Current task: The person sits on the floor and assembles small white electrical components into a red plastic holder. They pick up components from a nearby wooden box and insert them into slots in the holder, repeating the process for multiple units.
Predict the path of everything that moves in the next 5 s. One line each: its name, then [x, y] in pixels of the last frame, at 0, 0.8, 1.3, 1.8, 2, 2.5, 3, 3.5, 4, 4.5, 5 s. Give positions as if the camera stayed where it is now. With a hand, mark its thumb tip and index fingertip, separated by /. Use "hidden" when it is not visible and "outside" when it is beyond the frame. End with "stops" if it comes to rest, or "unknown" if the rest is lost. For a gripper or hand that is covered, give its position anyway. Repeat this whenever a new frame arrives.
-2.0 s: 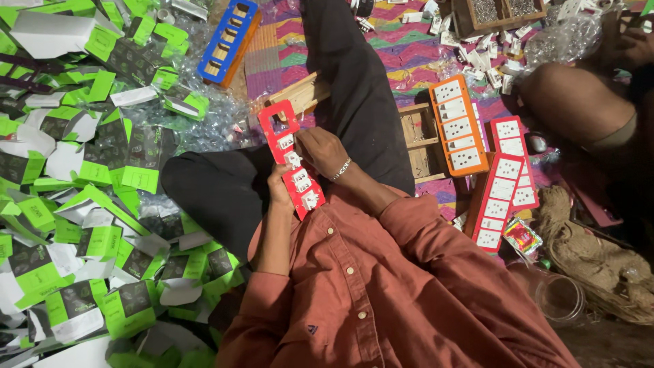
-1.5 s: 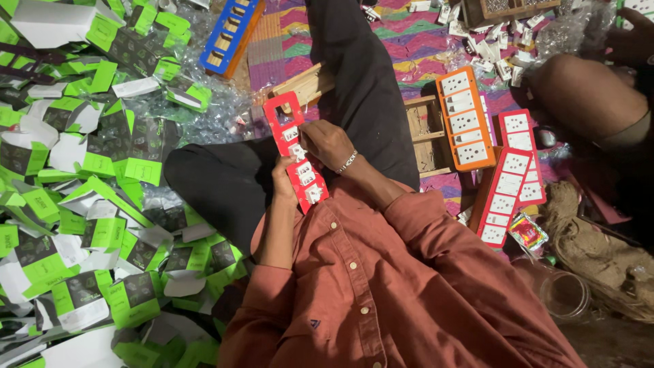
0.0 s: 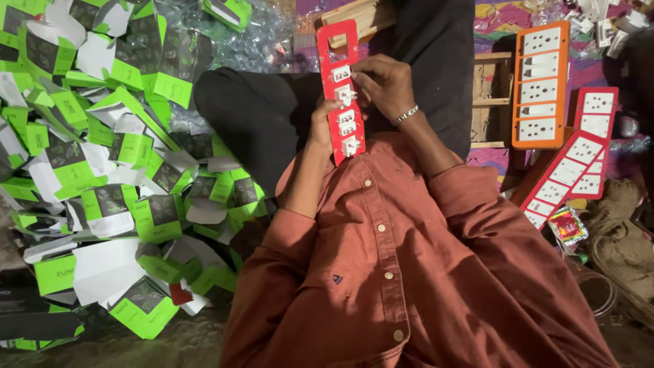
left hand: [336, 103]/[354, 88] [338, 101]/[353, 91] [339, 101]/[352, 93] [338, 99]/[350, 93] [337, 100]/[348, 92] [332, 100]/[343, 93] [330, 100]/[340, 88] stops

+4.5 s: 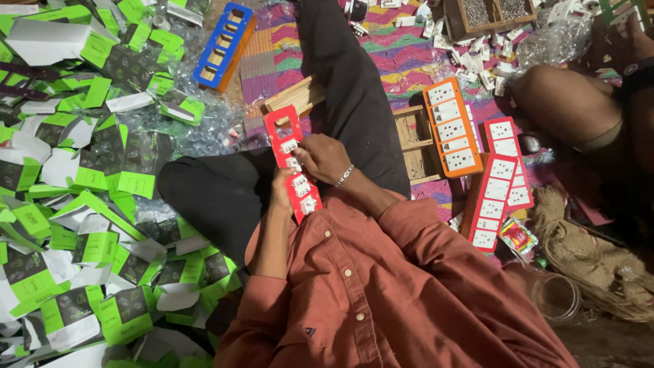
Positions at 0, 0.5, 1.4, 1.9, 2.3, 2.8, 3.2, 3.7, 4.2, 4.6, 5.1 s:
red plastic switch plate with white components: [292, 164] [295, 163] [289, 164] [295, 163] [285, 165] [272, 167] [286, 164] [314, 181] stops
left hand: [291, 167]/[298, 156] [293, 168]/[298, 156] [289, 168]/[294, 157] [294, 170]/[301, 157] [284, 173]/[293, 163] [253, 169]/[279, 156] [302, 181]/[279, 153] [336, 192]/[316, 165] [334, 189]/[317, 165] [334, 189]/[321, 165] [335, 190]/[320, 161]
right hand: [296, 152]/[303, 151] [297, 155]/[300, 142] [290, 157]/[301, 155] [298, 156]/[302, 143] [298, 154]/[304, 149] [419, 157]/[423, 160] [406, 171]/[406, 167] [417, 174]/[419, 169] [407, 166]/[409, 164] [346, 187]/[341, 181] [341, 186]/[339, 179]

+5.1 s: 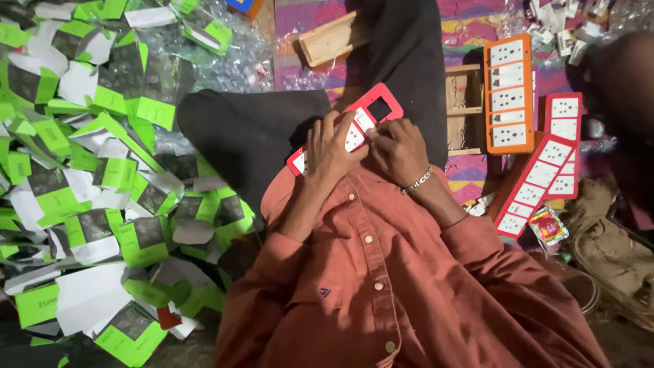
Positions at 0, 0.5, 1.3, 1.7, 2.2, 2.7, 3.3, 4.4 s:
red plastic switch plate with white components: [345, 130] [343, 130] [288, 125] [288, 145] [303, 140] [317, 137] [331, 135] [336, 137]
left hand: [362, 145]/[352, 111] [356, 149]/[361, 122] [293, 139]/[288, 104] [273, 142]/[297, 124] [287, 142]/[312, 129] [302, 137]/[320, 113] [320, 134]/[335, 115] [328, 138]/[342, 112]
right hand: [371, 142]/[370, 134] [366, 150]/[367, 137] [453, 96]/[456, 89] [442, 80]/[444, 79] [438, 95]/[433, 88] [450, 57]/[451, 54] [331, 118]/[333, 112] [341, 120]/[346, 112]

